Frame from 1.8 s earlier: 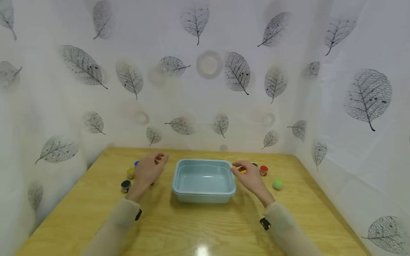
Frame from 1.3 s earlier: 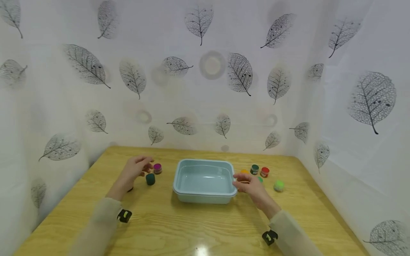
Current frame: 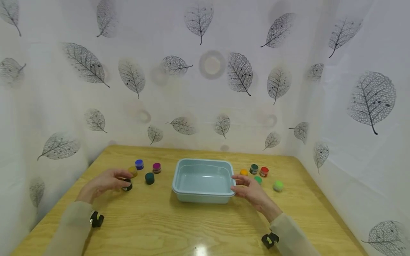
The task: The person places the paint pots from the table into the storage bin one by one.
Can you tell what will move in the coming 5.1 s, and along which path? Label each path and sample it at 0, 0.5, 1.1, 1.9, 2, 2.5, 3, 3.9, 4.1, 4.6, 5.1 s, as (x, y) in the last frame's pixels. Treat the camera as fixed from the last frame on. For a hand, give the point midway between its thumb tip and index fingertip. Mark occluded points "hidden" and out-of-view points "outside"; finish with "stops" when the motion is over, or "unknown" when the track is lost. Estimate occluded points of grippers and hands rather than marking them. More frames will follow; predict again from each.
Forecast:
black paint pot: (127, 185) (127, 184) (129, 182) (133, 174) (133, 172) (138, 165) (150, 162) (173, 159) (178, 161) (194, 164) (205, 167)
left hand: (131, 181) (128, 185) (130, 181) (134, 172) (135, 170) (140, 163) (154, 161) (176, 158) (181, 159) (197, 164) (208, 167)

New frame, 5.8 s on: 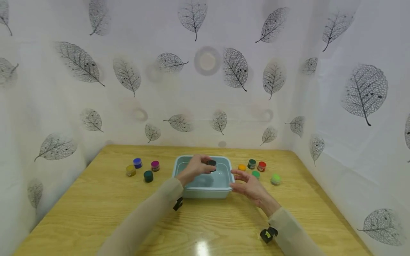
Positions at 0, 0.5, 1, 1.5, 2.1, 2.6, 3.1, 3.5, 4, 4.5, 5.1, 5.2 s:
black paint pot: (211, 166) (216, 170) (215, 173) (215, 174) (217, 173) stops
left hand: (215, 166) (219, 171) (217, 174) (217, 174) (217, 174) (215, 170) (216, 165) (207, 162) (199, 160) (184, 157) (165, 158) (161, 159)

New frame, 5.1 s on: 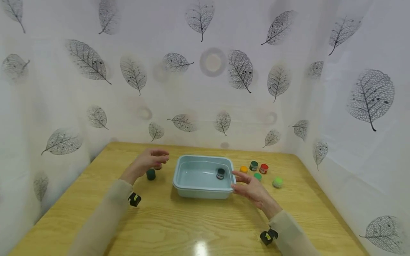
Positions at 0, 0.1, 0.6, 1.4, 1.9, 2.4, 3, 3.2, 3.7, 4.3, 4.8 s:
dark teal paint pot: (151, 174) (151, 174) (151, 174) (151, 175) (152, 175) (153, 171) (164, 163) (169, 162) (181, 161) (195, 164) (203, 167)
left hand: (168, 157) (164, 157) (156, 163) (153, 174) (153, 175) (156, 171) (166, 162) (171, 160) (185, 160) (198, 163) (206, 168)

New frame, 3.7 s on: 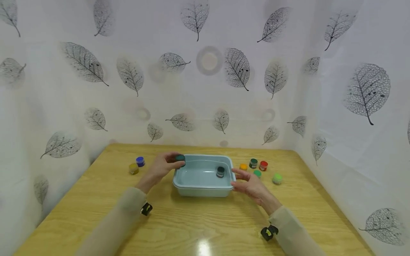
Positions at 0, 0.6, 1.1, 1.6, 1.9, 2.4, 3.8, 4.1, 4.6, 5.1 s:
dark teal paint pot: (180, 161) (194, 163) (202, 166) (208, 172) (212, 176) (217, 179) (220, 178) stops
left hand: (183, 160) (197, 162) (205, 167) (211, 174) (216, 177) (219, 179) (218, 180) (218, 180) (218, 172) (215, 166)

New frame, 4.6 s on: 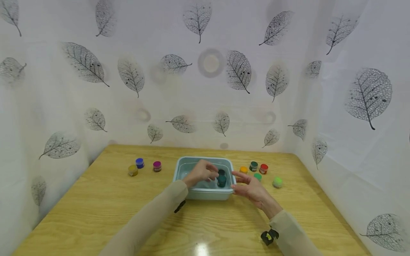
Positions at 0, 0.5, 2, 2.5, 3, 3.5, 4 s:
left hand: (218, 174) (215, 168) (179, 157) (162, 157) (156, 159) (157, 164) (159, 166)

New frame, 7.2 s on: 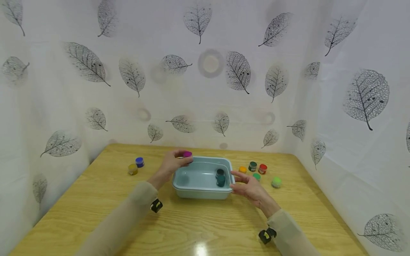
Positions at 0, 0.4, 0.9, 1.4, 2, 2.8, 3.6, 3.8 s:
magenta paint pot: (187, 156) (193, 160) (203, 164) (207, 168) (209, 174) stops
left hand: (191, 157) (197, 160) (205, 165) (211, 169) (212, 174) stops

